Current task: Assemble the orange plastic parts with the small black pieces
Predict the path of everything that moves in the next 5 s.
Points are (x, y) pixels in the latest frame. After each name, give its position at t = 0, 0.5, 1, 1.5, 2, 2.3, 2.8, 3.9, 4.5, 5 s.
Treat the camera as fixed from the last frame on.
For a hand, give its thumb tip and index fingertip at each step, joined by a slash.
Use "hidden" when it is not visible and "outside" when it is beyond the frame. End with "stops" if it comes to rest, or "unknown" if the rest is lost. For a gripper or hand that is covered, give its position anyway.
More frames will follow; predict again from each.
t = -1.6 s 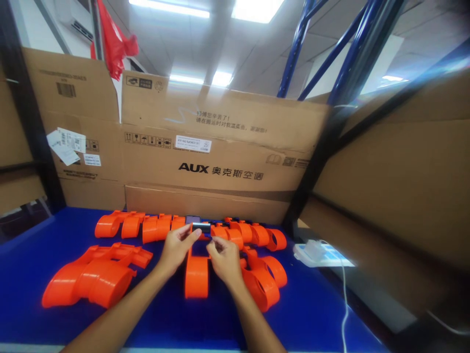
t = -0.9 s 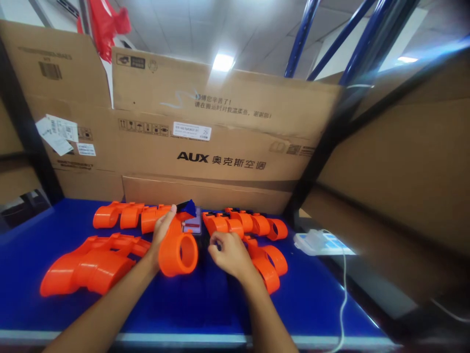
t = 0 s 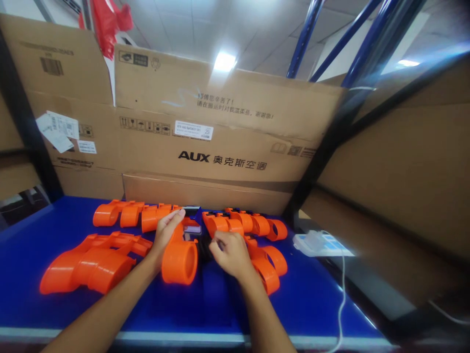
orange tape dispenser body: (180, 257) (194, 267) (191, 270) (190, 269) (197, 270) (196, 270) (194, 273) (177, 254) (178, 261) (174, 255)
small black plastic piece: (190, 212) (200, 224) (197, 225) (195, 224) (194, 225) (194, 226) (195, 227) (183, 213) (205, 222) (210, 242)
left hand: (185, 210)/(188, 212) (201, 223)/(200, 221) (202, 223)/(200, 229) (197, 220)/(197, 223) (202, 223)/(201, 229) (202, 224)/(200, 230) (201, 223)/(200, 230) (180, 205)/(182, 224) (183, 207)/(189, 223) (177, 202)/(178, 227)
right hand: (214, 241)/(213, 247) (207, 234)/(210, 215) (208, 236)/(207, 216) (205, 236)/(205, 216) (208, 241)/(204, 217) (208, 240)/(204, 218) (211, 234)/(206, 226) (204, 232)/(200, 225) (210, 227)/(209, 218) (209, 240)/(210, 236)

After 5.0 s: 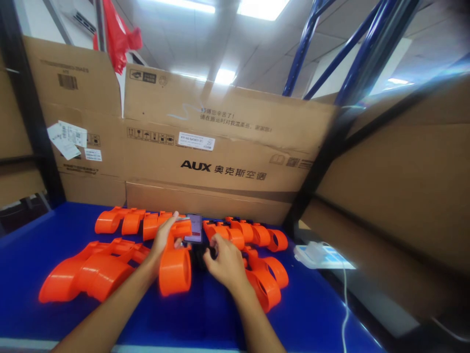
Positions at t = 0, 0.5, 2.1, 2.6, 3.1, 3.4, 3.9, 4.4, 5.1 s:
orange tape dispenser body: (175, 265) (178, 269) (180, 267) (179, 259) (177, 251) (189, 249) (196, 237) (89, 201) (99, 221)
small metal blade: (184, 220) (187, 222) (213, 228) (187, 246) hidden hidden hidden hidden hidden
left hand: (178, 211)/(179, 235) (183, 216)/(187, 228) (191, 225)/(191, 221) unknown
right hand: (210, 249)/(211, 245) (215, 251)/(214, 252) (221, 229)/(218, 229) (193, 246)/(190, 246) (198, 248)/(196, 229) (196, 257)/(197, 231) (212, 240)/(208, 223) (221, 232)/(212, 227) (218, 236)/(223, 223)

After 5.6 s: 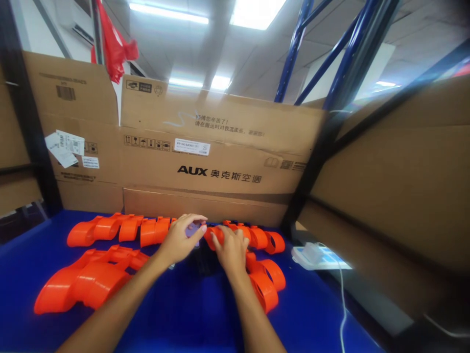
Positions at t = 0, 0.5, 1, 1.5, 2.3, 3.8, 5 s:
orange tape dispenser body: (215, 236) (212, 235) (213, 229) (198, 232) (190, 266) (175, 261) (193, 280)
small black plastic piece: hidden hidden hidden (190, 205) (204, 224) (189, 217) (203, 234)
left hand: (204, 227)/(207, 219) (191, 222)/(194, 225) (201, 231)/(202, 227) (190, 219)/(200, 219) (198, 229)/(199, 222) (181, 219)/(181, 229) (204, 235)/(202, 236)
right hand: (214, 232)/(217, 226) (220, 228)/(223, 226) (221, 228)/(225, 223) (200, 253)/(209, 237) (207, 237)/(205, 233) (216, 253)/(214, 253) (211, 245)/(212, 229)

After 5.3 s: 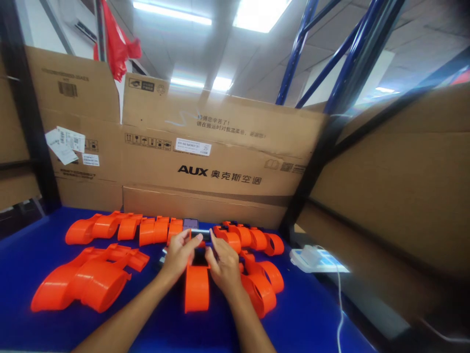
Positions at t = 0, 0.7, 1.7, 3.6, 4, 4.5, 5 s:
orange tape dispenser body: (197, 282) (192, 276) (196, 279) (176, 259) (188, 279) (178, 264) (178, 264)
small black plastic piece: (201, 235) (194, 231) (198, 233) (180, 218) (197, 233) (215, 234) (205, 259)
left hand: (202, 234)/(201, 238) (194, 229)/(192, 235) (204, 235)/(201, 236) (178, 217)/(181, 228) (198, 233)/(198, 233) (184, 219)/(187, 225) (183, 217)/(185, 227)
right hand: (210, 246)/(207, 229) (208, 247)/(203, 229) (209, 248)/(208, 227) (203, 264)/(193, 259) (208, 243)/(207, 226) (214, 239)/(215, 232) (208, 257)/(211, 259)

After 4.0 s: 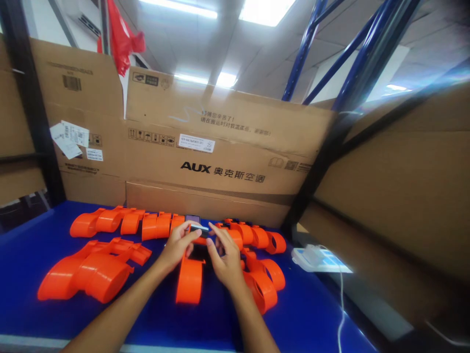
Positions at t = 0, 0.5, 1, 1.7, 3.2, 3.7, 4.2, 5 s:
orange tape dispenser body: (190, 275) (180, 260) (180, 260) (194, 277) (193, 271) (166, 239) (172, 244) (208, 226)
small black plastic piece: (200, 229) (218, 231) (207, 255) hidden hidden hidden hidden hidden
small metal blade: hidden (188, 215) (187, 216) (202, 229) (215, 229) (198, 244) hidden hidden
left hand: (200, 230)/(201, 229) (187, 215)/(189, 221) (186, 214)/(187, 223) (203, 232)/(201, 229) (201, 230)/(200, 223) (172, 203)/(184, 216) (176, 209)/(178, 210) (180, 211)/(184, 210)
right hand: (210, 240)/(210, 223) (217, 236)/(218, 229) (210, 253)/(213, 255) (211, 239)/(209, 231) (220, 231)/(219, 231) (200, 242)/(198, 243) (201, 236)/(197, 228) (215, 221)/(222, 220)

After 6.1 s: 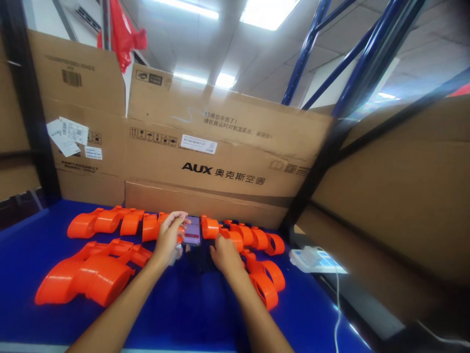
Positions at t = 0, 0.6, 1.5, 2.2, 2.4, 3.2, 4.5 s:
orange tape dispenser body: (234, 239) (233, 237) (234, 221) (193, 244) (194, 260) (197, 264) (187, 256)
left hand: (185, 215)/(187, 214) (186, 216)/(188, 217) (193, 221)/(196, 222) (187, 218)/(193, 220) unknown
right hand: (215, 245)/(217, 240) (222, 238)/(224, 236) (233, 213)/(242, 217) (222, 217)/(218, 229) (210, 228)/(208, 234) (207, 235)/(207, 244) (209, 248)/(207, 249)

